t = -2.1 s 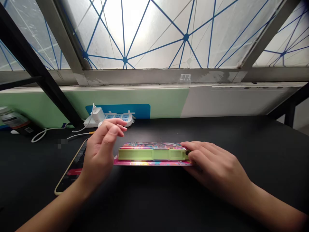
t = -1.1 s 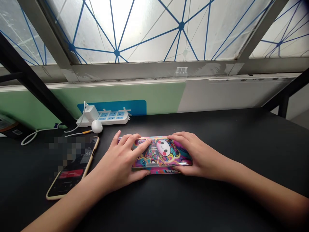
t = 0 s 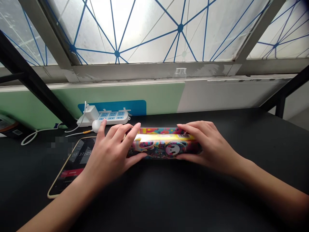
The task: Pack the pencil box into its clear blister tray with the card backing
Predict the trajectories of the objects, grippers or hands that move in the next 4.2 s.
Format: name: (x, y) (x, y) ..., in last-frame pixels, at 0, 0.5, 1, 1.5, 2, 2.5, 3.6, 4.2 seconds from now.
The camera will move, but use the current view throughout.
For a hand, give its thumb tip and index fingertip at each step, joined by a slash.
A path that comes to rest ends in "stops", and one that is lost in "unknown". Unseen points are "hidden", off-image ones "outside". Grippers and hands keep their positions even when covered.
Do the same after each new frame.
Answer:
green pencil box with cartoon lids: (160, 147) (157, 159) hidden hidden hidden (150, 150) (142, 137) (145, 137)
clear plastic blister tray: (160, 146) hidden hidden hidden (150, 151) (152, 150) (133, 142) (142, 144)
colorful printed card backing: (160, 131) (158, 146) (154, 147) (159, 148) (177, 147) (197, 147) (220, 135) (156, 171)
left hand: (141, 149)/(140, 127) (141, 158)/(146, 150) (151, 168)/(146, 137) (152, 165)/(146, 138) (153, 167)/(148, 137) (153, 167)/(146, 140) (133, 144)/(133, 133) (137, 143)/(138, 132)
right hand: (180, 153)/(179, 127) (178, 154)/(166, 148) (169, 168)/(157, 151) (179, 181)/(165, 155) (167, 181)/(160, 147) (181, 167)/(176, 143) (205, 142)/(180, 132) (120, 199)/(115, 181)

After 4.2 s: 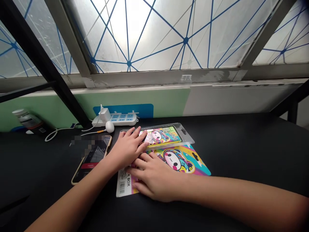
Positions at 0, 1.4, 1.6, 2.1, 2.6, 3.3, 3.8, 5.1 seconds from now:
green pencil box with cartoon lids: (153, 137) (150, 137) (151, 137) (162, 143) (160, 173) (171, 181) (164, 167) (159, 169)
left hand: (146, 142)/(146, 132) (146, 141)/(144, 128) (142, 139)/(141, 124) (143, 151)/(145, 139) (133, 192)/(134, 165) (134, 194)/(121, 155) (126, 175)/(129, 166) (130, 179)/(121, 150)
right hand: (132, 189)/(127, 174) (163, 142)/(164, 131) (163, 143)/(165, 129) (186, 144)/(183, 133) (186, 188)/(185, 174) (195, 146)/(186, 146) (193, 174)/(188, 156) (156, 152)/(156, 152)

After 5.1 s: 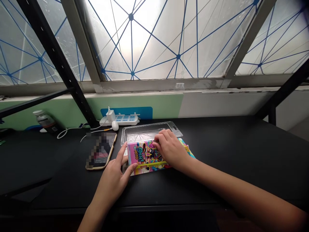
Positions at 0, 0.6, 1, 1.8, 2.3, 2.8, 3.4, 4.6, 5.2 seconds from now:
green pencil box with cartoon lids: (156, 155) (160, 156) (159, 155) (149, 130) (151, 132) (147, 131) (145, 132) (146, 139) (148, 140)
colorful printed card backing: (157, 161) (157, 161) (157, 161) (157, 161) (157, 161) (165, 159) (175, 168) (199, 141) (199, 144)
left hand: (134, 162)/(127, 141) (132, 163)/(131, 151) (125, 156)/(127, 147) (132, 139)/(131, 127) (147, 139)/(142, 128) (150, 137)/(146, 128) (146, 134)/(145, 130) (150, 140)/(149, 133) (155, 143)/(152, 135)
right hand: (154, 142)/(154, 143) (195, 182)/(184, 144) (187, 160)/(184, 142) (170, 131)/(168, 125) (166, 143)/(163, 138) (162, 163)/(158, 149) (168, 149)/(176, 145) (182, 132)/(185, 133) (178, 133)/(180, 134)

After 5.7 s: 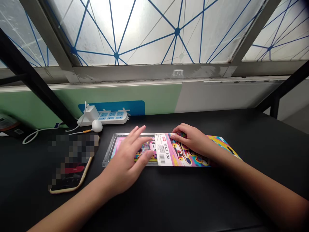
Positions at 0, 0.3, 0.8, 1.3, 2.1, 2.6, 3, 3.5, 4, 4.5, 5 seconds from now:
green pencil box with cartoon lids: (147, 149) (159, 146) hidden hidden hidden (148, 138) (153, 142) (153, 143) (154, 142) (154, 144) (152, 153)
clear plastic blister tray: (147, 150) (158, 147) (151, 149) hidden hidden (148, 139) (153, 143) (153, 144) (154, 142) (154, 143) (152, 153)
colorful printed card backing: (196, 150) (200, 147) (168, 147) (162, 146) (161, 149) (149, 149) (154, 157) (155, 157) (155, 127) (155, 128) (159, 142)
left hand: (150, 151)/(152, 141) (125, 127)/(130, 122) (110, 127)/(122, 121) (126, 140)/(124, 124) (124, 131)/(125, 127) (120, 129)/(125, 140) (143, 150)/(140, 134) (142, 156)/(142, 135) (137, 150)/(145, 130) (142, 145)/(138, 122) (143, 154)/(141, 147)
right hand: (171, 135)/(174, 136) (180, 133)/(182, 132) (144, 136)/(143, 130) (159, 138)/(157, 130) (171, 137)/(175, 133) (174, 146)/(174, 151) (168, 155)/(161, 149) (170, 152)/(165, 130) (168, 152)/(167, 127) (168, 154)/(170, 129) (169, 151)/(162, 147)

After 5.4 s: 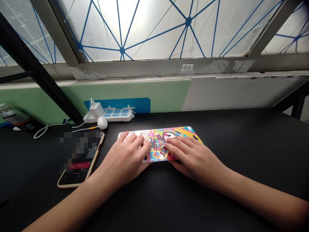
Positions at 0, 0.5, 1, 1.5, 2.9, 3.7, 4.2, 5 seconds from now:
green pencil box with cartoon lids: hidden hidden hidden (154, 143) (147, 137) (151, 136) (149, 135) (148, 135)
clear plastic blister tray: (157, 150) (156, 148) (155, 145) (155, 143) (149, 139) (153, 137) (150, 136) (149, 139)
colorful printed card backing: (160, 144) (161, 144) (185, 142) (204, 140) (176, 187) (157, 169) (155, 170) (155, 170)
left hand: (149, 158)/(149, 146) (156, 165)/(148, 133) (156, 165)/(148, 133) (153, 162)/(146, 133) (140, 136)/(141, 129) (143, 141)/(146, 133) (143, 139)/(143, 129) (137, 137)/(135, 123)
right hand: (171, 156)/(163, 148) (171, 173)/(162, 143) (172, 161)/(166, 138) (184, 160)/(176, 135) (138, 224)/(130, 190) (128, 197)/(129, 182) (164, 129)/(165, 127) (164, 139)/(166, 127)

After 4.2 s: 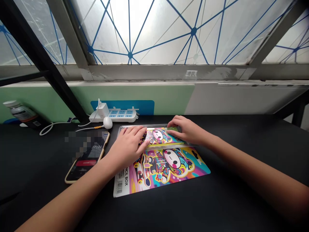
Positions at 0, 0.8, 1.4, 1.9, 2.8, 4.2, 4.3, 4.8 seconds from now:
green pencil box with cartoon lids: (154, 136) (152, 136) (161, 180) (160, 175) (156, 171) (157, 171) (157, 171) (160, 175)
left hand: (148, 140)/(147, 130) (143, 137)/(141, 124) (129, 193)/(142, 177) (135, 192)/(124, 155) (117, 178)/(116, 165) (130, 187)/(117, 151) (131, 187)/(124, 155) (129, 188)/(126, 159)
right hand: (168, 131)/(169, 129) (168, 140)/(170, 129) (197, 185)/(187, 183) (192, 193)/(183, 164) (200, 187)/(184, 155) (159, 155)/(156, 156) (160, 154)/(157, 156) (211, 216)/(196, 183)

